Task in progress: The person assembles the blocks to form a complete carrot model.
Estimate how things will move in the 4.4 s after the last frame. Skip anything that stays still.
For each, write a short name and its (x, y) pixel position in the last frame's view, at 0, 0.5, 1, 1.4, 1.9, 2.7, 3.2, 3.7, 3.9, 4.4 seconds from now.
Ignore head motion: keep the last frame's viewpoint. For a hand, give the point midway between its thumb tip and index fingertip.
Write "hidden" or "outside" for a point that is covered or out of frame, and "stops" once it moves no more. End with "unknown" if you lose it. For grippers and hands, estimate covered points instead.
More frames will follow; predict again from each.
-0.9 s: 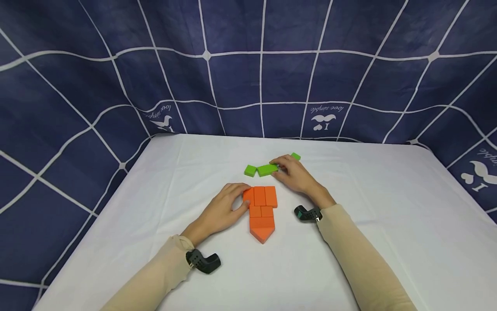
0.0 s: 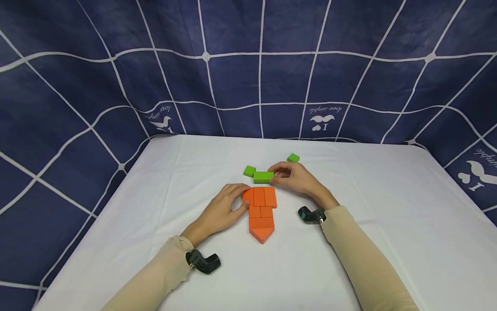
small green square block: (294, 158) (294, 158) (294, 158) (294, 158) (294, 158) (293, 159) (282, 163) (271, 172) stops
right hand: (268, 178) (263, 182) (262, 183) (266, 176) (288, 158) (295, 158) (283, 164) (271, 172) (269, 175) (268, 178)

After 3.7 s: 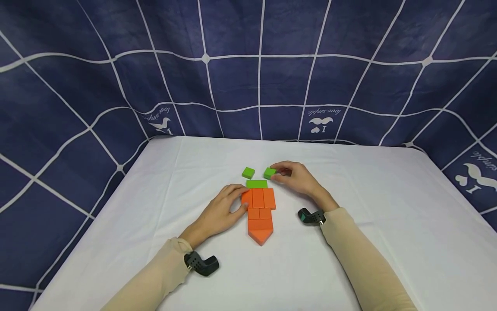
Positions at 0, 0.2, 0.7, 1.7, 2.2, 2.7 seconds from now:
right hand: (270, 174) (268, 177) (267, 179) (249, 173) (246, 172) (244, 174)

